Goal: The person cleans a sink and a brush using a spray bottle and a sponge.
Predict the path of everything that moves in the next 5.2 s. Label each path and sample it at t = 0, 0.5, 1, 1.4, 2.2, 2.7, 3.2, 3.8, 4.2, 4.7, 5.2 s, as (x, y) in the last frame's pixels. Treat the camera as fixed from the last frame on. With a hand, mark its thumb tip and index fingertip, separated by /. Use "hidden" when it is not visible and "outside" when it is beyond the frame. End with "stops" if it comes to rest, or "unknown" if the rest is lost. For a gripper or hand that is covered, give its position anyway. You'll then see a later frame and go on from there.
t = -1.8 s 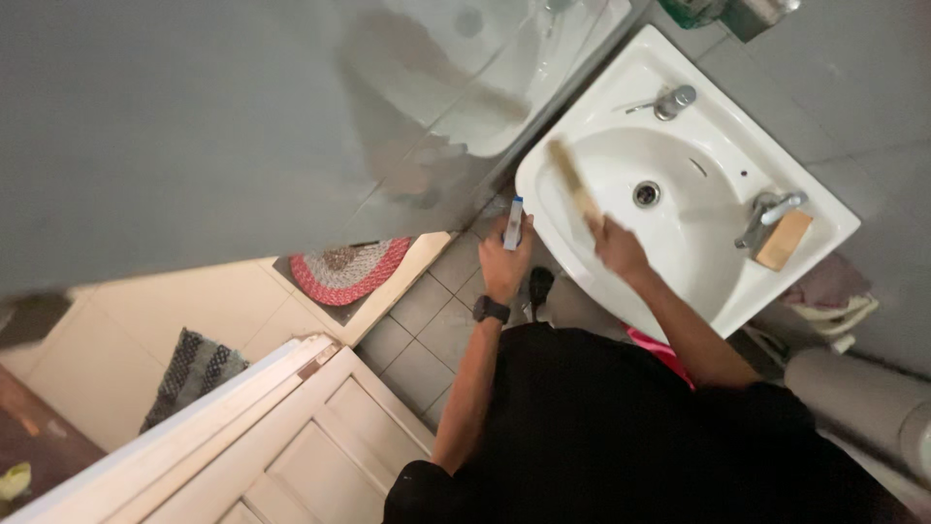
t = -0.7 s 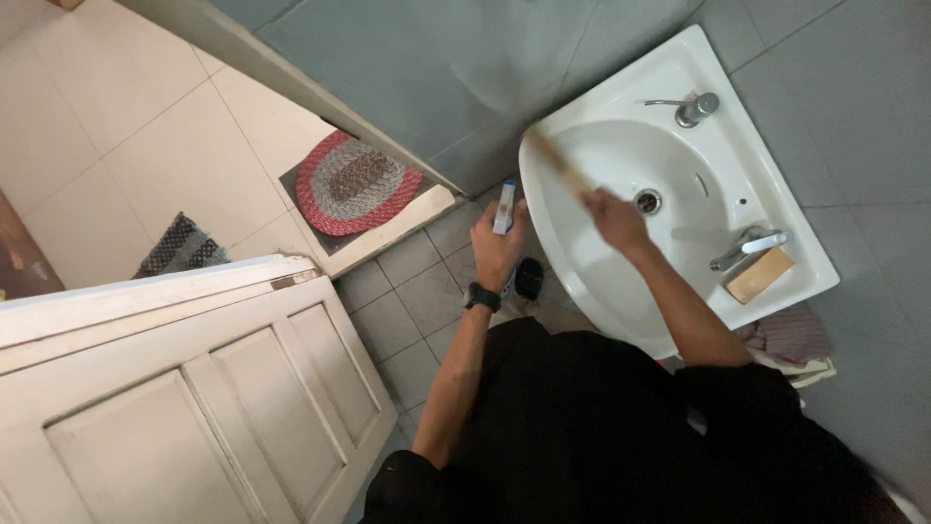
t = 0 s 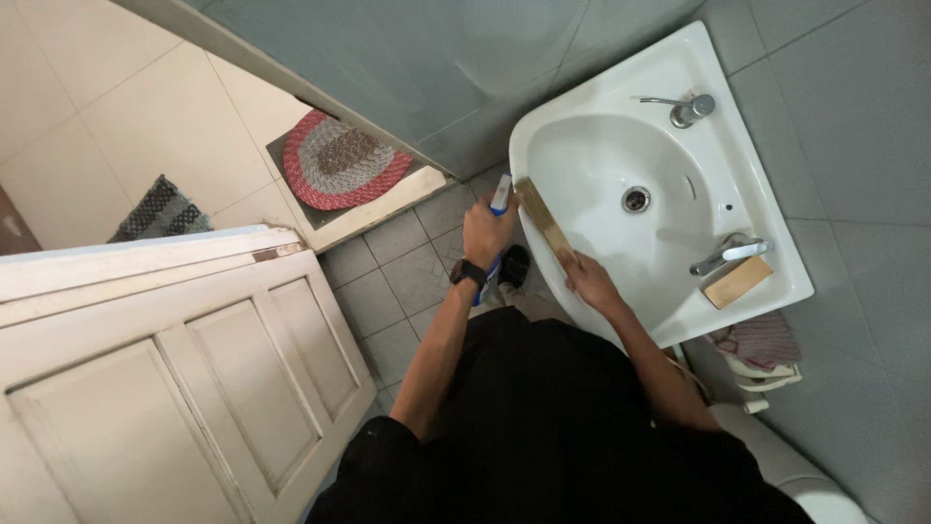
long wooden scrub brush: (550, 229) (554, 242) (535, 194) (548, 244) (553, 256) (531, 201) (538, 245) (575, 313) (517, 228) (560, 313) (574, 334)
blue spray bottle: (498, 208) (506, 200) (504, 204) (507, 201) (499, 205) (486, 209) (488, 203) (476, 211) (471, 187) (485, 223) (485, 234)
left hand: (518, 195)/(503, 200) (528, 190)/(513, 195) (527, 191)/(513, 197) (528, 190)/(512, 197) (521, 194)/(506, 201) (508, 201)/(494, 203) (511, 199)/(499, 195) (496, 220)/(488, 210) (494, 200)/(481, 195) (501, 238)/(495, 227) (502, 253)/(501, 241)
right hand: (562, 251)/(564, 272) (564, 257)/(569, 273) (545, 217)/(549, 239) (559, 258)/(570, 261) (573, 277)/(581, 276) (545, 224)/(561, 247) (550, 270)/(554, 296) (562, 338)/(546, 350) (492, 244)/(476, 248) (533, 328)/(512, 327) (541, 347)/(519, 350)

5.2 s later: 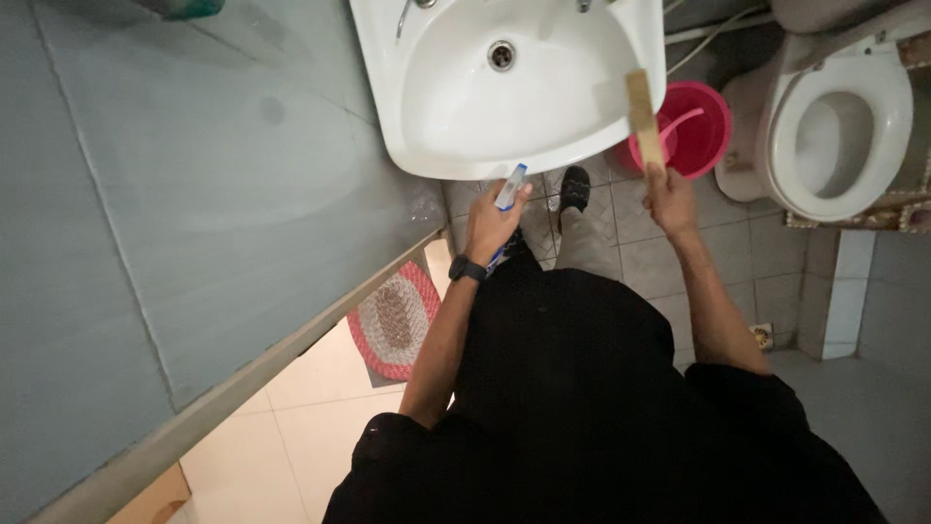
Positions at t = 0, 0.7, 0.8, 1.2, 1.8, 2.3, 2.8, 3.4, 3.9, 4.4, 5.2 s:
long wooden scrub brush: (646, 128) (556, 164) (554, 167) (571, 157) (605, 171) (624, 160) (646, 106) (643, 120) (613, 151) (572, 151) (606, 124)
blue spray bottle: (506, 201) (514, 177) (499, 176) (467, 183) (610, 126) (601, 141) (611, 143) (614, 127) (592, 122) (542, 145) (503, 181)
left hand: (529, 189)/(518, 186) (542, 169)/(527, 165) (530, 170)/(521, 169) (383, 136)/(404, 132) (635, 122)/(626, 120) (640, 122)/(622, 133) (647, 123)/(629, 131) (651, 102)/(631, 105) (623, 103)/(610, 111) (569, 135)/(542, 153) (524, 172)/(514, 176)
right hand: (647, 169)/(644, 193) (571, 197)/(570, 220) (573, 196)/(572, 219) (600, 183)/(601, 208) (621, 176)/(625, 195) (640, 161)/(645, 176) (685, 118)/(687, 128) (676, 132)/(683, 152) (644, 144)/(653, 162) (606, 162)/(618, 179) (630, 154)/(628, 180)

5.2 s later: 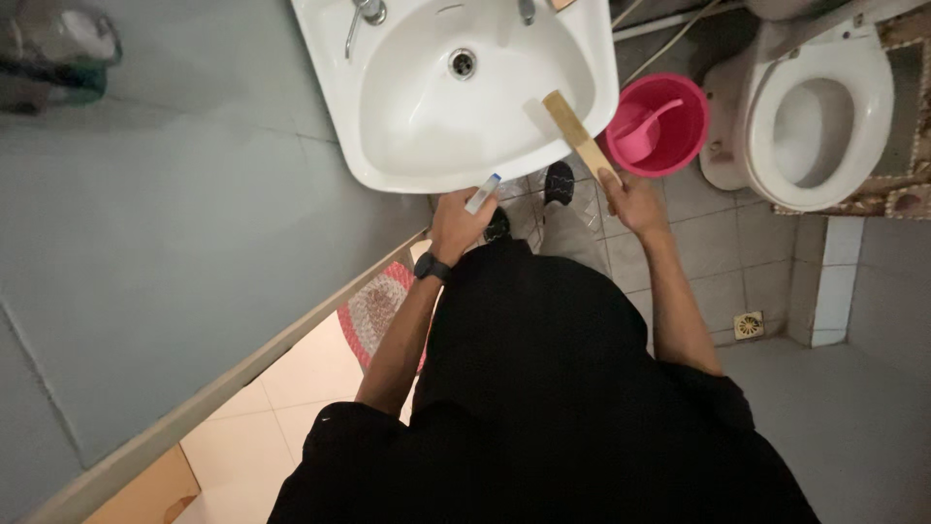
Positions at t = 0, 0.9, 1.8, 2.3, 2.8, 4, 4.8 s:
long wooden scrub brush: (580, 140) (508, 178) (477, 216) (533, 134) (435, 155) (434, 136) (356, 195)
blue spray bottle: (474, 204) (423, 228) (444, 221) (448, 240) (476, 233) (523, 215) (624, 184)
left hand: (494, 196)/(487, 197) (437, 207)/(438, 219) (464, 203)/(464, 207) (460, 194)/(466, 187) (488, 182)/(495, 177) (519, 220)/(491, 170) (400, 222)/(392, 224)
right hand: (604, 171)/(607, 195) (516, 208)/(523, 225) (494, 226)/(499, 244) (541, 169)/(539, 175) (487, 209)/(497, 178) (509, 208)/(524, 169) (693, 128)/(679, 127)

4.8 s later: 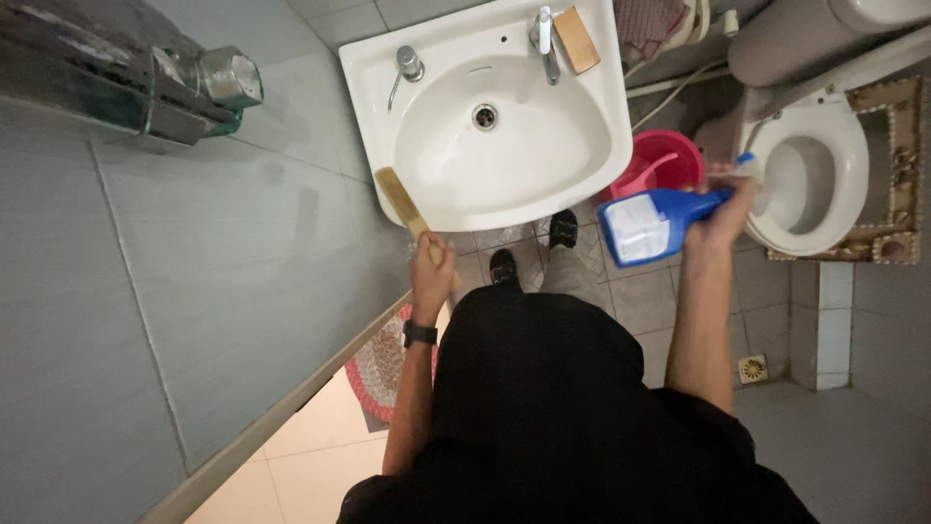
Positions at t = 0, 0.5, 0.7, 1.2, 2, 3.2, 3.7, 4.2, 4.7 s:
long wooden scrub brush: (412, 217) (468, 207) (486, 206) (526, 183) (568, 174) (668, 82) (641, 105) (638, 123) (644, 147)
blue spray bottle: (669, 218) (668, 245) (671, 247) (699, 212) (753, 117) (784, 129) (783, 126) (778, 122) (769, 134)
left hand: (451, 244)/(443, 246) (494, 239)/(482, 237) (509, 241)/(498, 238) (551, 217)/(535, 211) (591, 204)/(557, 190) (662, 125)/(652, 85) (627, 141)/(622, 100) (622, 158)/(622, 116) (617, 176)/(628, 137)
right hand: (738, 168)/(724, 167) (653, 183)/(660, 169) (651, 183)/(659, 173) (673, 165)/(681, 155) (721, 106)/(732, 111) (747, 130)/(760, 135) (744, 124)/(761, 131) (745, 120)/(754, 120) (739, 139)/(742, 126)

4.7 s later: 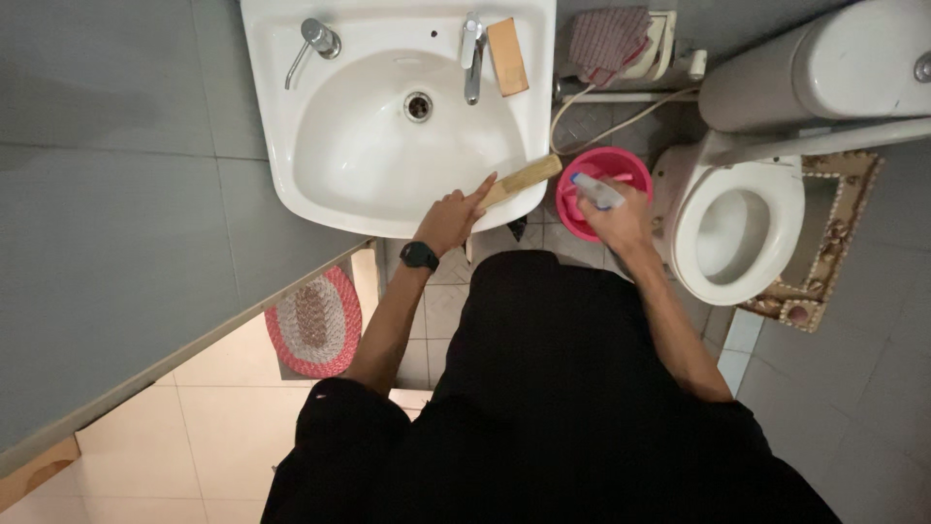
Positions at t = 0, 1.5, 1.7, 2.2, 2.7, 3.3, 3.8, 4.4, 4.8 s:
long wooden scrub brush: (508, 185) (517, 198) (506, 215) (503, 219) (431, 218) (394, 222) (464, 213) (399, 229) (402, 227)
blue spray bottle: (607, 196) (610, 225) (605, 230) (578, 244) (551, 248) (520, 261) (516, 256) (510, 290) (563, 293)
left hand: (481, 210)/(491, 173) (487, 221)/(501, 194) (482, 241)/(492, 212) (479, 245)/(489, 216) (423, 247)/(421, 212) (386, 254)/(380, 220) (460, 242)/(457, 210) (393, 260)/(387, 229) (397, 261)/(390, 230)
right hand: (579, 198)/(587, 184) (566, 219)/(579, 206) (565, 221)/(574, 213) (548, 233)/(555, 229) (527, 242)/(542, 231) (499, 254)/(508, 240) (494, 250)/(511, 242) (475, 244)/(490, 240) (496, 256)/(517, 247)

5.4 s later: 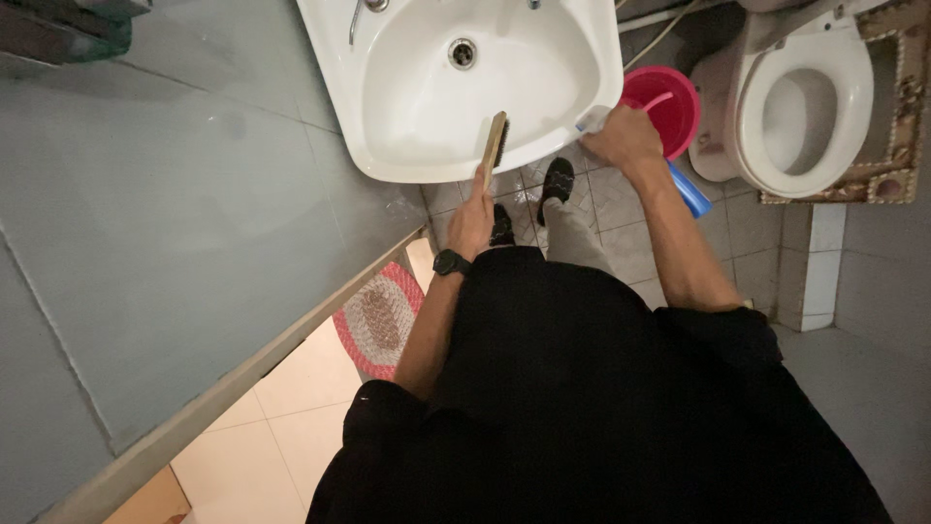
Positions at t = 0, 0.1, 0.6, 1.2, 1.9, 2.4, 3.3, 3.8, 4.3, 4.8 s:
long wooden scrub brush: (489, 159) (491, 157) (497, 157) (525, 159) (528, 157) (617, 111) (565, 135) (430, 171) (500, 165) (537, 160)
blue spray bottle: (663, 169) (665, 167) (644, 182) (671, 163) (678, 103) (714, 100) (634, 113) (567, 195) (549, 220) (580, 209)
left hand: (488, 194)/(474, 164) (489, 192)/(475, 163) (494, 191)/(480, 162) (531, 192)/(511, 159) (535, 205)/(523, 168) (625, 159)/(607, 127) (577, 181)/(552, 147) (446, 197)/(416, 176) (526, 210)/(499, 186) (646, 329)/(710, 332)
right hand: (584, 136)/(605, 137) (589, 134)/(607, 126) (572, 158)/(569, 144) (607, 146)/(615, 135) (651, 109)/(656, 101) (679, 102)/(688, 94) (606, 128)/(604, 110) (521, 179)/(517, 163) (502, 187)/(500, 167) (540, 165)/(545, 153)

